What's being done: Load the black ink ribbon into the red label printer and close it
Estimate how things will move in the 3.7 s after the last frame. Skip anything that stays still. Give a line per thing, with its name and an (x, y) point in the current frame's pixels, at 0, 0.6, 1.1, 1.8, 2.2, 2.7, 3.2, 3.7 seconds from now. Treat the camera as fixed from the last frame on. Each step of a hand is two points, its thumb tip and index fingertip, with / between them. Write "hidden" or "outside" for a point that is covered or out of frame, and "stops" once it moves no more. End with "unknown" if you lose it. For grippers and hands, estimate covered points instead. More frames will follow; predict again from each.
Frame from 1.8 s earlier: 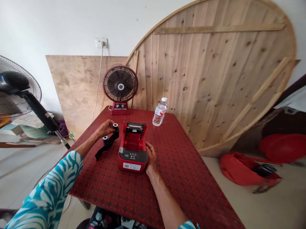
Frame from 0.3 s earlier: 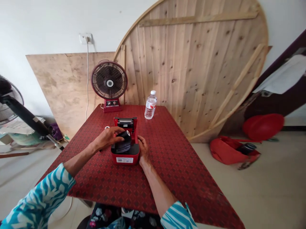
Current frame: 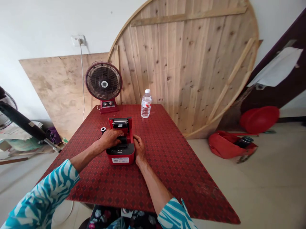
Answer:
black ink ribbon roll: (121, 139) (120, 142) (121, 141) hidden hidden hidden hidden (91, 142)
left hand: (119, 141)/(123, 137) (119, 145)/(122, 143) (117, 152)/(119, 152) (116, 155)/(119, 151) (111, 136)/(109, 130) (109, 140)/(111, 134) (110, 143)/(111, 135) (110, 143)/(111, 135)
right hand: (134, 139)/(132, 135) (134, 138)/(132, 135) (134, 138)/(132, 135) (133, 133)/(132, 133) (132, 135)/(133, 129) (135, 137)/(132, 133) stops

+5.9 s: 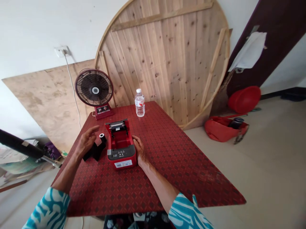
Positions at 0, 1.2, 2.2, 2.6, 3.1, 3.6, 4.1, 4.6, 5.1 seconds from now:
black ink ribbon roll: (103, 139) hidden (119, 141) (123, 144) (120, 144) (118, 142) (124, 143) (120, 144) (122, 146)

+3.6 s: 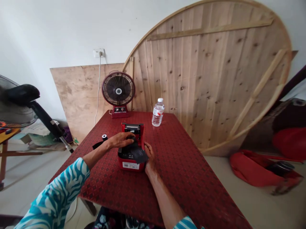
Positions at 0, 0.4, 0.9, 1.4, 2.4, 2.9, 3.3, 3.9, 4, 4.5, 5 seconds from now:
black ink ribbon roll: (130, 142) (134, 146) (131, 145) (134, 148) (131, 145) hidden hidden hidden hidden hidden hidden
left hand: (133, 141)/(136, 139) (133, 148)/(137, 146) (130, 142)/(134, 142) (132, 150)/(135, 149) (134, 163)/(134, 156) (134, 163)/(134, 155) (134, 162)/(130, 144) (132, 161)/(129, 145) (131, 161)/(128, 146) (80, 179)/(95, 171) (52, 188)/(86, 169)

